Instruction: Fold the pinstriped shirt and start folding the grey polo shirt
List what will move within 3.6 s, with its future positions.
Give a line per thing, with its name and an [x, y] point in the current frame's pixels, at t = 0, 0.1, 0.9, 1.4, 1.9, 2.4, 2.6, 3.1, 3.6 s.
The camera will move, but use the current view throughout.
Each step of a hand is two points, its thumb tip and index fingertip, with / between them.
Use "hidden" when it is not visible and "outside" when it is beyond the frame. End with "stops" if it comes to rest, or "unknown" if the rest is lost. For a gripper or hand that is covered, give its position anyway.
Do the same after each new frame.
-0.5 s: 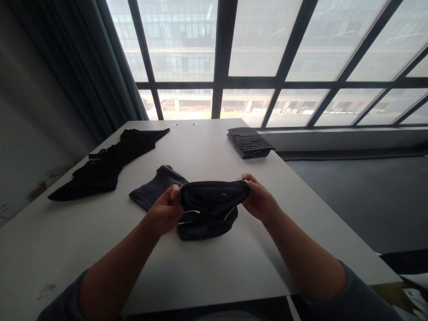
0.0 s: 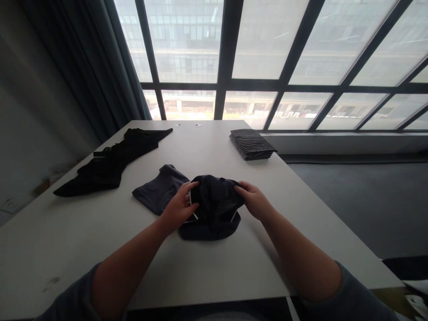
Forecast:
grey polo shirt: [201, 205] [202, 206] [200, 206] [203, 203] [204, 210] [204, 205] [205, 211] [205, 216] [205, 205]
left hand: [201, 207]/[200, 184] [200, 209]/[204, 191] [198, 201]/[196, 189] [195, 191]/[191, 190] [198, 196]/[195, 196] [203, 217]/[201, 219] [197, 214]/[195, 221] [200, 214]/[200, 213] [192, 189]/[180, 184]
right hand: [233, 186]/[231, 188] [234, 185]/[230, 186] [224, 204]/[217, 195] [224, 200]/[218, 199] [227, 204]/[221, 200] [230, 210]/[224, 209] [227, 218]/[223, 216] [231, 210]/[236, 210] [249, 196]/[250, 194]

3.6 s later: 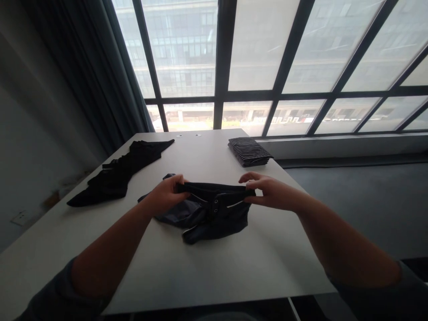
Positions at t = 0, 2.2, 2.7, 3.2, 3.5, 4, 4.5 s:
grey polo shirt: [204, 210] hidden hidden [201, 196] [199, 217] [203, 227] [203, 227]
right hand: [244, 201]/[244, 199] outside outside unknown

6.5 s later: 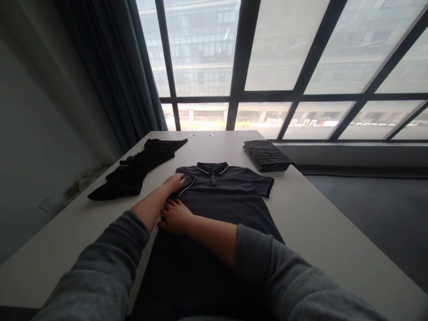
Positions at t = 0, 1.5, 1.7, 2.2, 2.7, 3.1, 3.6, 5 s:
grey polo shirt: [214, 214] [214, 235] [216, 234] [220, 239] [210, 242] [214, 228] stops
left hand: [185, 178]/[186, 175] [230, 189]/[227, 179] [255, 197]/[251, 186] [266, 202]/[262, 192] [264, 232]/[269, 219] [238, 245]/[245, 228] [250, 182]/[250, 177] [211, 224]/[211, 209]
right hand: [157, 224]/[159, 209] [265, 186]/[265, 181] [267, 186]/[263, 180] [260, 176]/[251, 168] [245, 191]/[238, 185] [241, 199]/[236, 188] [250, 204]/[250, 192] [245, 207]/[246, 191]

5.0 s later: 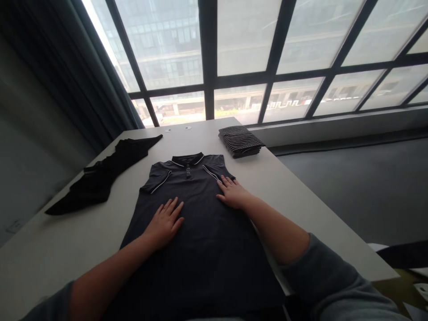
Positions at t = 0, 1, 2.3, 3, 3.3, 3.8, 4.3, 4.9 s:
grey polo shirt: [197, 227] [197, 227] [197, 227] [197, 227] [197, 227] [197, 227] [197, 218] [187, 220]
left hand: [182, 218]/[184, 203] [124, 283]/[130, 257] [111, 277]/[118, 255] [116, 280]/[120, 254] [117, 279]/[121, 253] [117, 282]/[120, 255] [119, 274]/[119, 278] [98, 283]/[100, 286]
right hand: [216, 195]/[217, 179] [230, 250]/[224, 226] [181, 164]/[195, 157] [186, 154]/[193, 151] [191, 152]/[199, 149] [204, 144]/[210, 141] [168, 163]/[172, 161] [152, 166]/[153, 159]

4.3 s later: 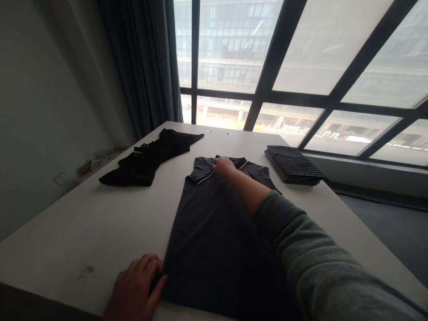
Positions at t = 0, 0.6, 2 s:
grey polo shirt: [221, 230] [209, 228] [233, 230]
left hand: [160, 273]/[158, 277] [146, 278]/[147, 283] [206, 281]/[220, 251]
right hand: [213, 165]/[215, 164] [193, 162]/[194, 156] [210, 167]/[213, 162]

